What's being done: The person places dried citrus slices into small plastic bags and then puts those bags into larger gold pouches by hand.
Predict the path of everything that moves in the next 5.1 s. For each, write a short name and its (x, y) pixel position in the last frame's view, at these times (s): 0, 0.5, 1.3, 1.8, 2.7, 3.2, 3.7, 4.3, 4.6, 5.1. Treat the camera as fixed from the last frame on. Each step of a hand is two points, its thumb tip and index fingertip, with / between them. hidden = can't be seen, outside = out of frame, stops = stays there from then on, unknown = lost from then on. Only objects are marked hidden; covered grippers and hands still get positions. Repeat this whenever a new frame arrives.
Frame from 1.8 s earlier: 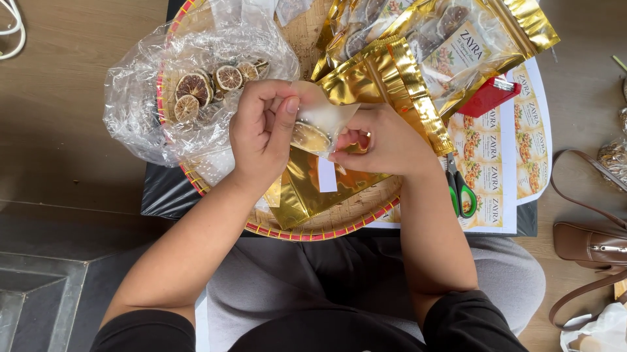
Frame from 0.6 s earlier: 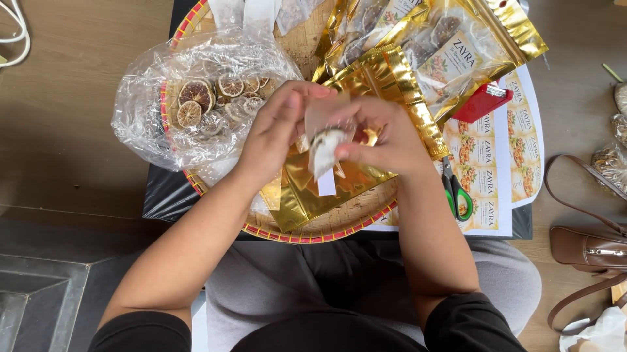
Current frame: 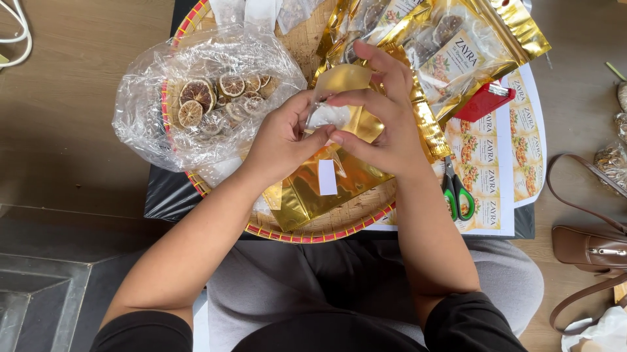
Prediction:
small clear bag with tea bag and citrus slice: (333, 110) (331, 114) (329, 121) (326, 123) (329, 122) (333, 124) (335, 121) (340, 111) (333, 119) (331, 130)
left hand: (329, 134)/(332, 94) (332, 133)/(334, 102) (333, 130)/(337, 109) (330, 127)/(334, 107) (316, 114)/(327, 107) (325, 121)/(323, 107) (317, 121)/(319, 104) (330, 127)/(321, 95) (322, 115)/(319, 94) (320, 118)/(320, 101)
right hand: (329, 138)/(330, 105) (339, 131)/(336, 112) (335, 133)/(336, 117) (333, 137)/(329, 117) (350, 115)/(355, 95) (359, 113)/(362, 94) (360, 111)/(362, 95) (369, 104)/(373, 92) (362, 110)/(367, 97) (357, 113)/(354, 97)

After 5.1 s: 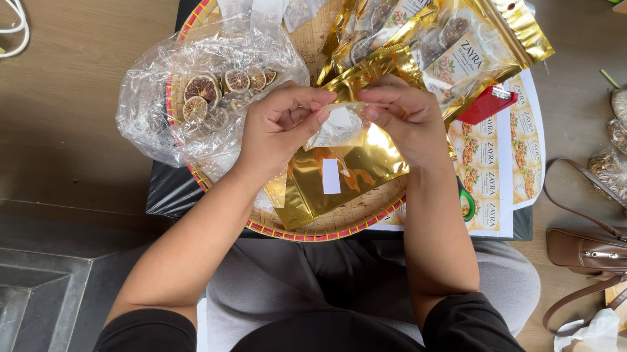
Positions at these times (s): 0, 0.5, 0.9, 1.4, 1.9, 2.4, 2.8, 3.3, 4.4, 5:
small clear bag with tea bag and citrus slice: (338, 125) (339, 126) (337, 128) (336, 118) (347, 97) (334, 121) (330, 133) (331, 134) (332, 141) (337, 100)
left hand: (327, 113)/(327, 96) (318, 110)/(334, 115) (313, 117)/(327, 122) (320, 116)/(321, 114) (329, 137)/(341, 102) (337, 116)/(339, 83) (332, 112)/(331, 109) (328, 107)/(326, 110) (330, 113)/(326, 117) (330, 113)/(332, 83)
right hand: (364, 109)/(361, 93) (372, 107)/(364, 114) (378, 111)/(358, 118) (357, 111)/(355, 105) (345, 111)/(364, 64) (329, 138)/(350, 80) (343, 120)/(341, 112) (344, 110)/(342, 116) (339, 121)/(344, 123) (358, 95)/(355, 87)

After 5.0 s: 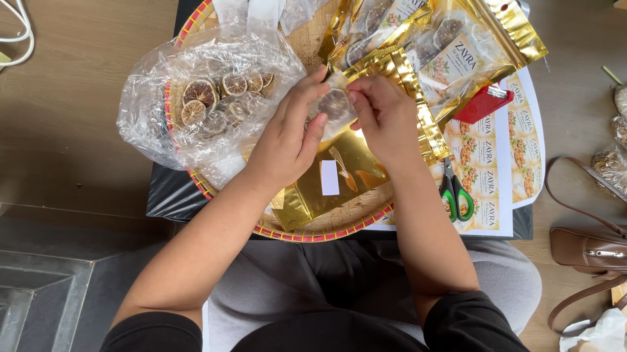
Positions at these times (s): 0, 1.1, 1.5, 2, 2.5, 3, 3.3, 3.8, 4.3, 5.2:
small clear bag with tea bag and citrus slice: (334, 105) (327, 96) (319, 94) stops
small clear dotted bag: (278, 200) (278, 200) (278, 200) (278, 200) (278, 200) (257, 203) (252, 198) (290, 182) (309, 134) (333, 123)
left hand: (327, 118)/(327, 89) (309, 121)/(321, 108) (308, 124)/(318, 112) (304, 135)/(317, 123) (219, 195)/(237, 188) (224, 194)/(239, 203) (222, 198)/(234, 207) (239, 194)/(242, 189) (302, 134)/(292, 130) (326, 138)/(325, 89)
right hand: (354, 99)/(351, 91) (351, 120)/(334, 100) (342, 117)/(326, 104) (354, 105)/(334, 105) (336, 135)/(318, 138) (274, 211)/(274, 170) (277, 193)/(278, 174) (322, 151)/(322, 170) (333, 144)/(333, 126) (354, 125)/(355, 87)

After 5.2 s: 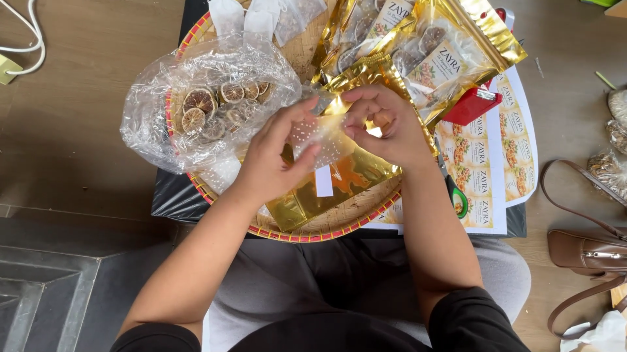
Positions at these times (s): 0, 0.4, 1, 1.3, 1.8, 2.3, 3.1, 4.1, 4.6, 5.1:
small clear dotted bag: (319, 135) (320, 140) (328, 132) (323, 141) (316, 145) (320, 141) (321, 142) (311, 130) (218, 65) (237, 77)
white tea bag: (259, 29) (259, 29) (259, 29) (259, 29) (259, 29) (259, 29) (259, 29) (259, 29) (255, 23) (277, 24)
left hand: (318, 147)/(315, 101) (315, 142)/(316, 121) (311, 137)/(313, 140) (317, 142)/(317, 143) (325, 163)/(320, 117) (326, 156)/(324, 122) (328, 155)/(320, 119) (315, 141)/(312, 116) (252, 109)/(246, 88) (267, 115)/(255, 90)
right hand: (346, 134)/(346, 97) (344, 133)/(355, 95) (349, 133)/(340, 132) (339, 151)/(340, 141) (339, 157)/(342, 151) (356, 153)/(338, 142) (351, 137)/(348, 155) (407, 104)/(394, 92) (280, 32)/(247, 2) (294, 30)/(291, 16)

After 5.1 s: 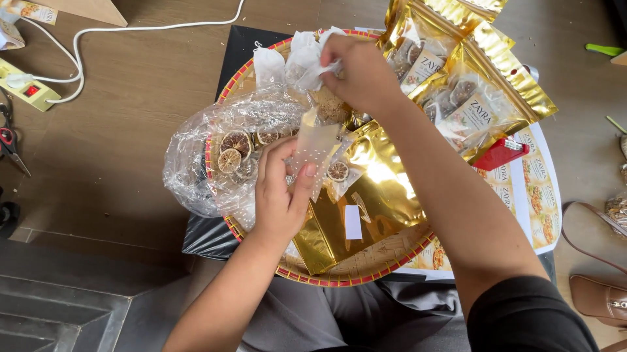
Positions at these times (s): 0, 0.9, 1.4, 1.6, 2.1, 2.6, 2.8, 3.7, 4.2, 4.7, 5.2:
small clear dotted bag: (313, 154) (349, 172) (348, 167) (352, 170) (372, 157) (369, 148) (367, 152) (368, 156) (368, 185) (374, 160) (366, 170)
white tea bag: (315, 74) (360, 156) (347, 167) (346, 173) (365, 165) (362, 154) (359, 159) (360, 162) (364, 192) (369, 173) (362, 176)
dried citrus slice: (229, 160) (229, 160) (229, 160) (229, 160) (229, 160) (229, 160) (229, 160) (230, 153) (338, 168) (365, 155) (387, 145)
large clear plastic bag of citrus slices: (238, 149) (238, 149) (238, 149) (238, 149) (238, 149) (246, 148) (253, 156) (255, 165) stops
left hand: (312, 165)/(301, 142) (347, 181)/(336, 151) (348, 183)/(336, 153) (349, 185)/(337, 155) (348, 187)/(346, 160) (257, 183)/(255, 161) (282, 210)/(285, 201) (234, 162)/(225, 157) (333, 172)/(324, 164) (383, 194)/(355, 136) (369, 199)/(352, 153)
right hand: (329, 79)/(329, 67) (380, 155)/(394, 136) (377, 170)/(372, 159) (369, 181)/(366, 163) (386, 161)/(389, 154) (384, 153)/(383, 152) (382, 155)/(382, 153) (383, 156)/(383, 157) (390, 182)/(388, 183) (390, 160)/(387, 155) (411, 147)/(395, 141)

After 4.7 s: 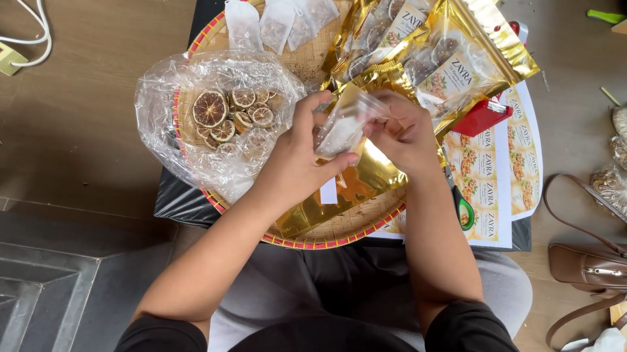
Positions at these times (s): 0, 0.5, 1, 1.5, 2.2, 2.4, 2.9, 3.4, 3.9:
small clear dotted bag: (348, 122) (341, 134) (338, 136) (339, 139) (346, 135) (345, 136) (345, 135) (344, 143) (339, 138)
white tea bag: (340, 135) (334, 139) (330, 145) (326, 150) (333, 147) (331, 147) (332, 143) (333, 145) (331, 139)
dried citrus slice: (339, 118) (365, 109) (351, 131) (341, 142) (347, 140) (346, 146) (347, 146) (344, 153) (339, 149)
left hand: (354, 157)/(325, 95) (343, 164)/(327, 116) (341, 164)/(329, 119) (338, 163)/(325, 122) (327, 166)/(333, 120) (326, 167)/(333, 123) (330, 166)/(335, 127) (339, 168)/(338, 131) (334, 161)/(335, 134)
right hand: (366, 124)/(363, 118) (388, 110)/(371, 104) (367, 127)/(361, 113) (355, 141)/(357, 122) (354, 143)/(351, 128) (352, 149)/(349, 136) (350, 145)/(356, 131) (350, 153)/(346, 143) (350, 153)/(352, 138)

